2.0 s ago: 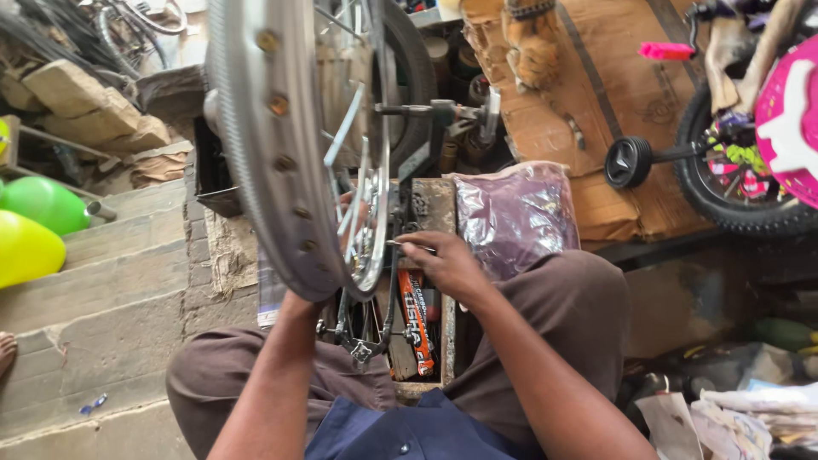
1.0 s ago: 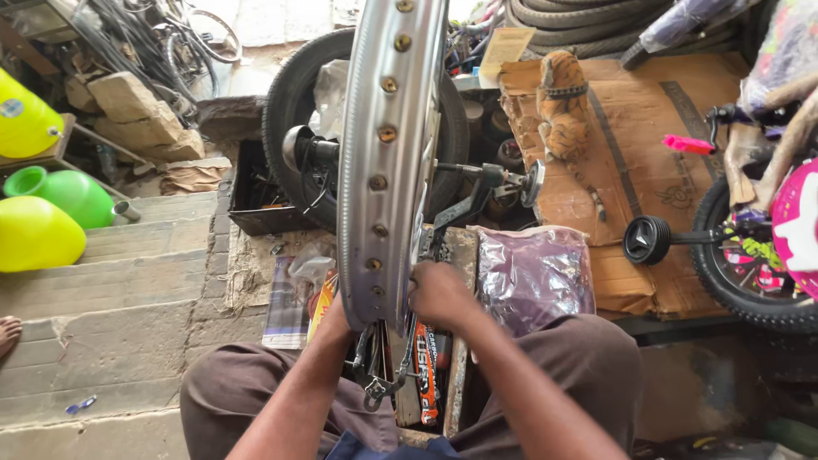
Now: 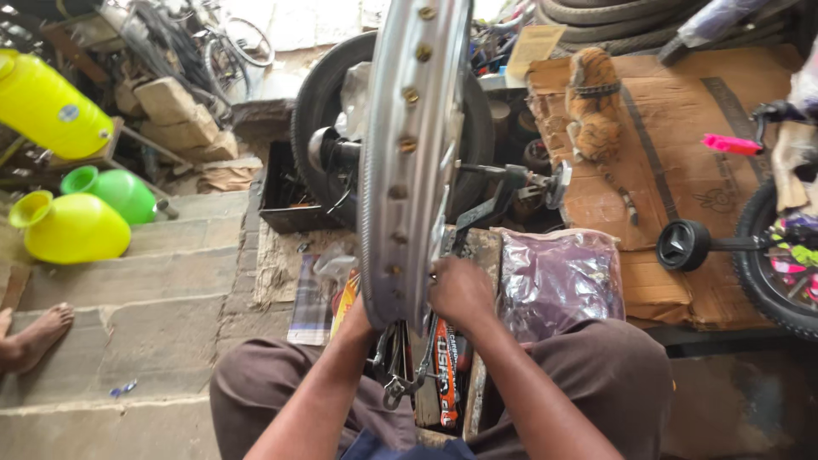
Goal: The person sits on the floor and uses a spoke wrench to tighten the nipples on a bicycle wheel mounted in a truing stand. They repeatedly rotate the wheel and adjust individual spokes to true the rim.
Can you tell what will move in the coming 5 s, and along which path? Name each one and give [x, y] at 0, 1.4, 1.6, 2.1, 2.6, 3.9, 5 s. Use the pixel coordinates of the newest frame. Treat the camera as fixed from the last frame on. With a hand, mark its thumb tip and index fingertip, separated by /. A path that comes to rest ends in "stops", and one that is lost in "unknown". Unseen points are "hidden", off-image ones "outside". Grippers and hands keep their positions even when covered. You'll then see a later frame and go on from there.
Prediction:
chrome spoked wheel: [412, 160] [388, 167] [396, 170] [395, 173] [392, 176] [402, 185] [395, 174]
small metal spoke wrench: hidden [417, 318] [440, 312] [418, 312] [433, 313] [422, 308] [426, 303]
left hand: [419, 283]/[419, 256] [411, 260]/[415, 255] [414, 263]/[416, 256] [420, 267]/[421, 256] [416, 268]/[423, 268] [423, 272]/[427, 284] [420, 282]/[422, 264]
right hand: [436, 285]/[435, 279] [419, 319]/[416, 304] [442, 317]/[435, 302] [416, 317]/[410, 304] [435, 319]/[426, 305] [415, 322]/[419, 314] [420, 317]/[416, 305]

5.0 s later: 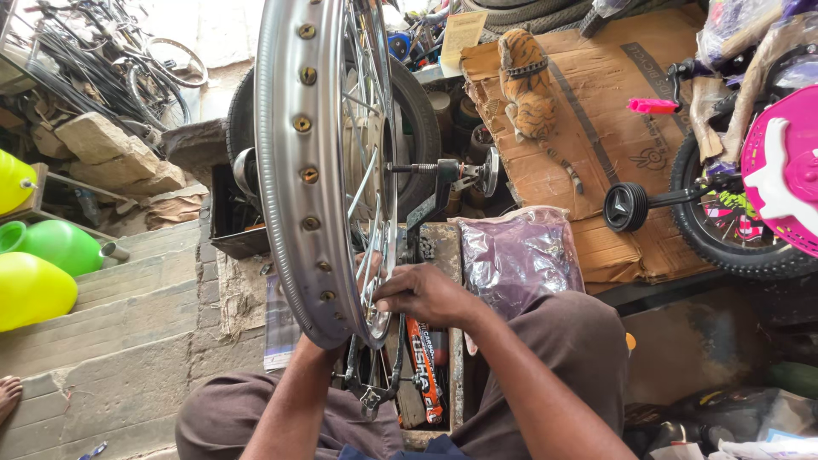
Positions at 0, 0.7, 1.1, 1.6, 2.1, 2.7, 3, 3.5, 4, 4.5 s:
small metal spoke wrench: [383, 294] [387, 296] [385, 299] [382, 303] [380, 306] [380, 294] [378, 301] [375, 294] [377, 291] [399, 279]
left hand: [375, 274]/[376, 255] [370, 284]/[376, 257] [376, 287]/[375, 259] [359, 281]/[374, 255] [364, 266]/[376, 282] [358, 266]/[371, 276] [364, 258]/[370, 257] [361, 259]/[371, 269] stops
right hand: [380, 310]/[374, 298] [381, 308]/[378, 298] [379, 312]/[376, 305] [380, 307]/[381, 306] [381, 317]/[368, 304] [372, 322]/[358, 307] [371, 318]/[375, 314] [385, 308]/[377, 294] [378, 307]/[367, 290] [394, 287]/[393, 279]

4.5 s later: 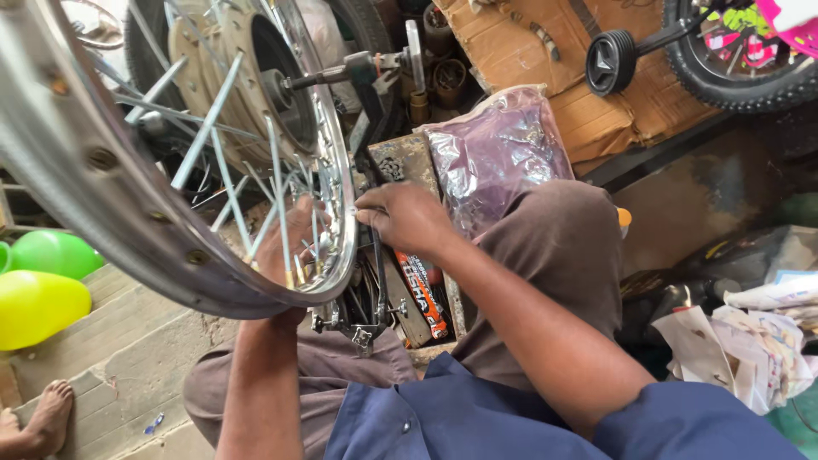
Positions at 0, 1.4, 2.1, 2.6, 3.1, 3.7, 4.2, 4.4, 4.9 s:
chrome spoked wheel: [227, 92] [232, 109] [241, 100] [282, 66] [239, 141] [277, 123] [276, 132] [275, 131] [269, 136]
small metal spoke wrench: [357, 210] [393, 195] hidden hidden hidden hidden hidden [399, 195] [388, 194]
left hand: [299, 199]/[320, 208] [325, 222]/[325, 193] [187, 103]/[220, 100] [223, 102]/[233, 84] [35, 19]/[79, 19] [344, 319]/[334, 306] [342, 317]/[332, 303] [345, 316]/[335, 301] [335, 300]/[325, 286]
right hand: [353, 219]/[351, 210] [400, 199]/[398, 202] [326, 101]/[313, 59] [327, 81]/[330, 56] [344, 77]/[342, 64] [339, 77]/[348, 56] [408, 197]/[411, 183] [406, 203]/[407, 192] [390, 201]/[398, 199]

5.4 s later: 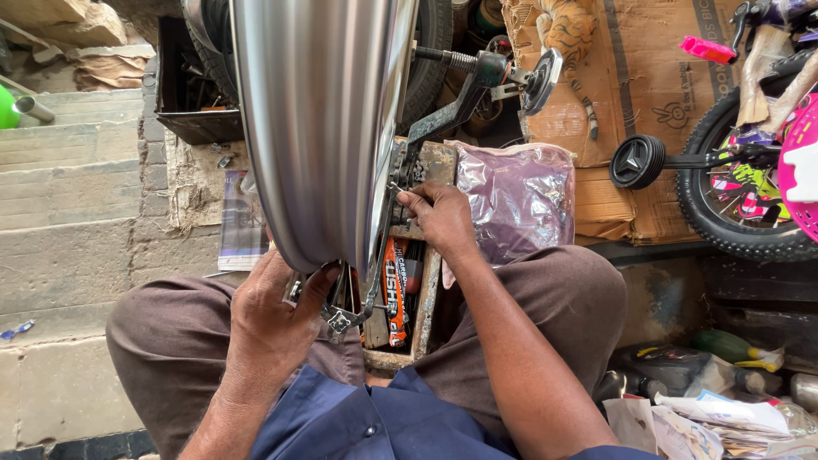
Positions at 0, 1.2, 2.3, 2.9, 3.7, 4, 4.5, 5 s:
chrome spoked wheel: [326, 83] [320, 83] [312, 84] [315, 74] [331, 56] [343, 57] stops
small metal spoke wrench: [397, 188] [397, 190] [396, 191] [393, 194] [380, 210] [368, 239] [382, 221] [401, 221]
left hand: [333, 268]/[327, 247] [331, 268]/[336, 252] [302, 231]/[286, 211] [315, 270]/[319, 253] [295, 270]/[307, 251] [291, 272]/[285, 246] [279, 265]/[276, 251] [264, 258]/[251, 248]
right hand: [399, 196]/[405, 201] [398, 198]/[406, 202] [398, 199]/[404, 202] [394, 200]/[404, 203] [389, 203]/[390, 199] [371, 235]/[371, 225] [391, 213]/[396, 194] [410, 212]/[402, 204]

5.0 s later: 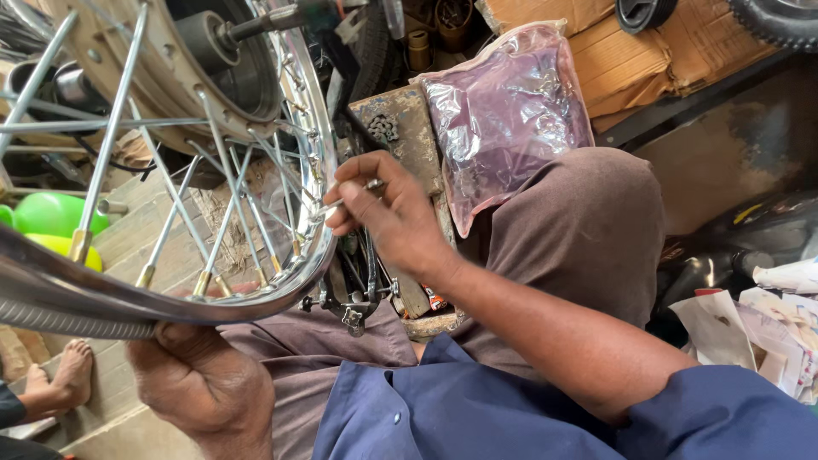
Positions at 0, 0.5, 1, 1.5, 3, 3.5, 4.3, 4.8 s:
chrome spoked wheel: [153, 64] [139, 53] [125, 39] [148, 53] [124, 47] [128, 75] [121, 132] [104, 97]
small metal spoke wrench: [345, 201] [321, 238] [318, 207] [309, 230] [338, 183] [323, 216] hidden hidden
left hand: [173, 315]/[185, 299] [204, 302]/[213, 289] [161, 306]/[183, 283] [225, 302]/[243, 279] [40, 303]/[93, 275] [88, 305]/[125, 290] [218, 294]/[198, 271] [204, 271]/[198, 262]
right hand: [347, 188]/[341, 181] [320, 235]/[311, 217] [319, 175]/[316, 167] [311, 216]/[307, 212] [353, 156]/[345, 162] [297, 248]/[301, 225] [348, 212]/[348, 204] [370, 171]/[361, 158]

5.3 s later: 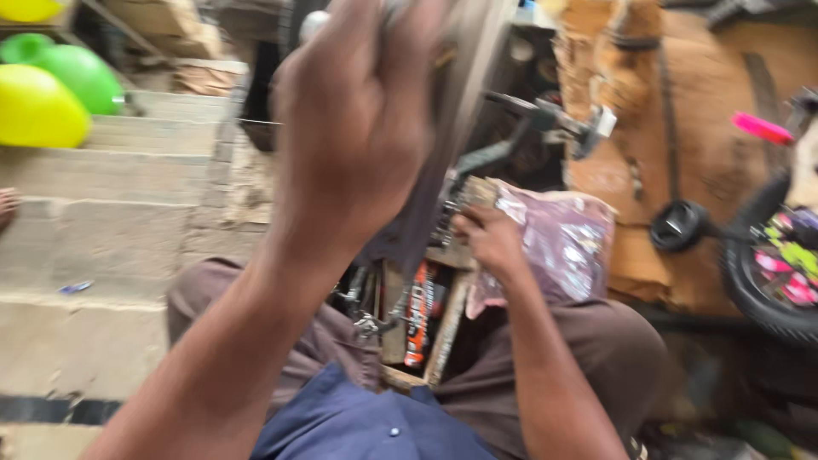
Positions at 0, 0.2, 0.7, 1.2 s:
chrome spoked wheel: [428, 102] [422, 103] [426, 123] [421, 134]
left hand: [415, 33]/[409, 58] [374, 258]/[381, 246] [358, 302]/[354, 292] [365, 307]/[359, 298]
right hand: [457, 218]/[459, 210] [451, 225]/[454, 221] [451, 233]/[448, 231] [449, 237]/[447, 235]

